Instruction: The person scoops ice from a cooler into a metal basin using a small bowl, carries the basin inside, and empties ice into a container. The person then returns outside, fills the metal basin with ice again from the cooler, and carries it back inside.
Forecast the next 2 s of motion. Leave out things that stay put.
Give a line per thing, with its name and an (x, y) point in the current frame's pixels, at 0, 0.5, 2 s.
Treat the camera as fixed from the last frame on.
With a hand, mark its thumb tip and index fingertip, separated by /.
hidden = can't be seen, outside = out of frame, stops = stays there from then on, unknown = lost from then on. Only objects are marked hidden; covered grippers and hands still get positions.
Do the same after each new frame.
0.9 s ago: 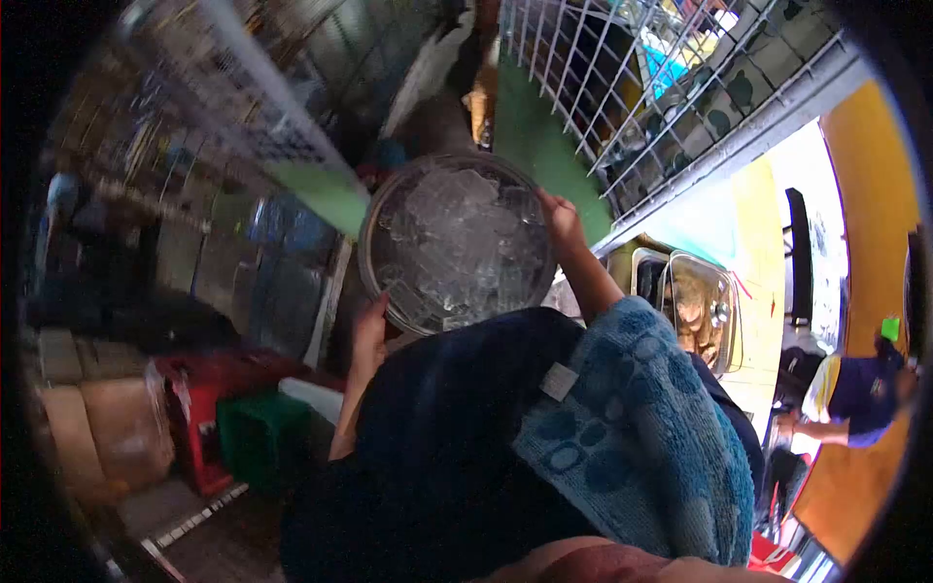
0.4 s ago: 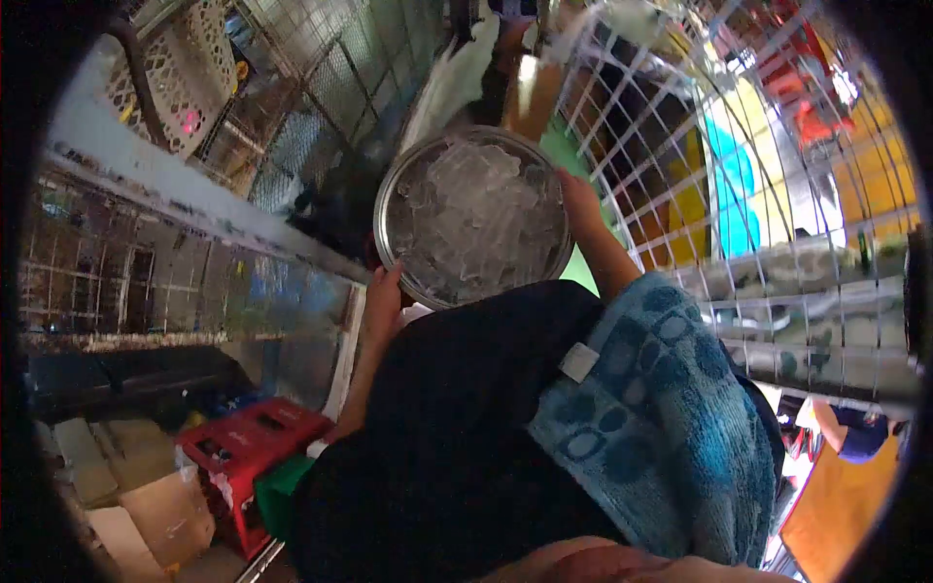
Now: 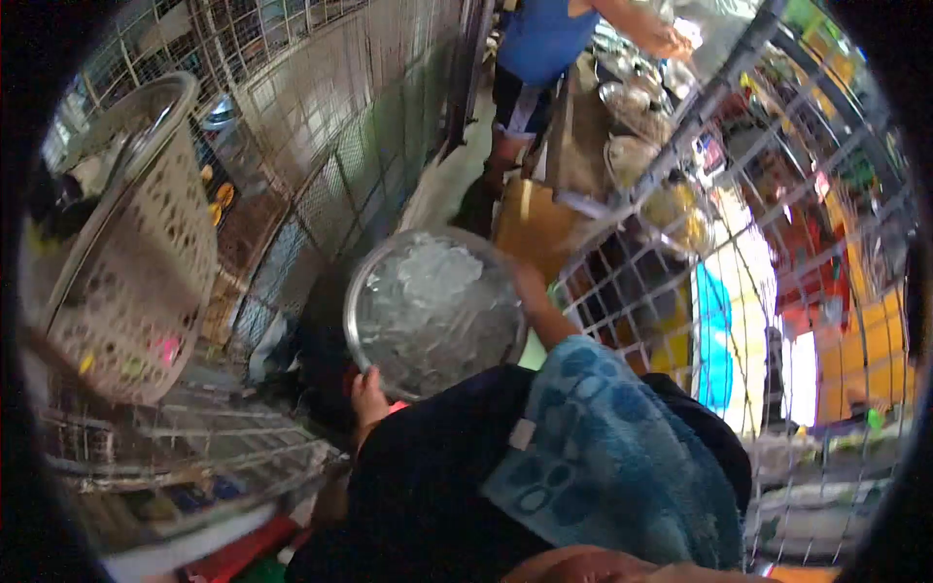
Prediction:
metal basin of ice: (436, 313) (418, 240) (472, 197)
left hand: (374, 363)/(372, 363) (357, 269)/(364, 282) (446, 163)/(448, 175)
right hand: (512, 257)/(511, 254) (477, 196)/(477, 217) (511, 217)/(503, 226)

